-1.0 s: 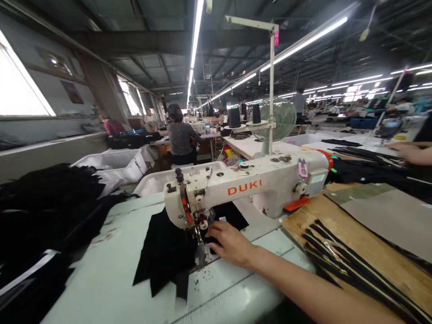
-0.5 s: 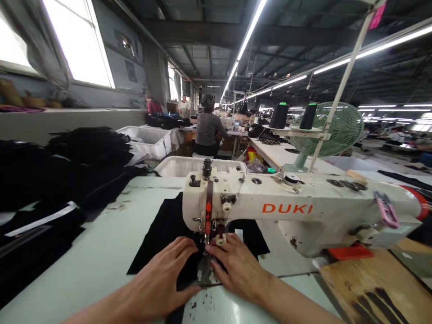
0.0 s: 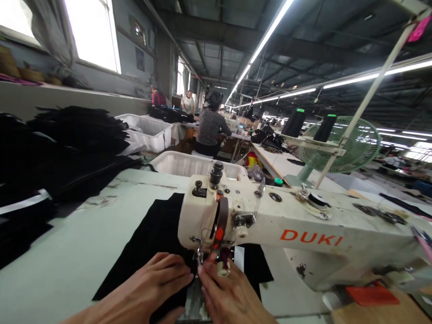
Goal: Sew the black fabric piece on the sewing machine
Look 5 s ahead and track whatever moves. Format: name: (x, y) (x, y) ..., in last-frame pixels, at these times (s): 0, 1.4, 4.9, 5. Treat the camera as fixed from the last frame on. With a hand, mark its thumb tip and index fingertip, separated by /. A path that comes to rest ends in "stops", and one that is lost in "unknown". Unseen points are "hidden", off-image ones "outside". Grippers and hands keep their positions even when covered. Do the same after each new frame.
left hand: (178, 305)/(197, 277) (176, 278)/(196, 279) unknown
right hand: (204, 285)/(196, 269) (202, 267)/(199, 268) unknown

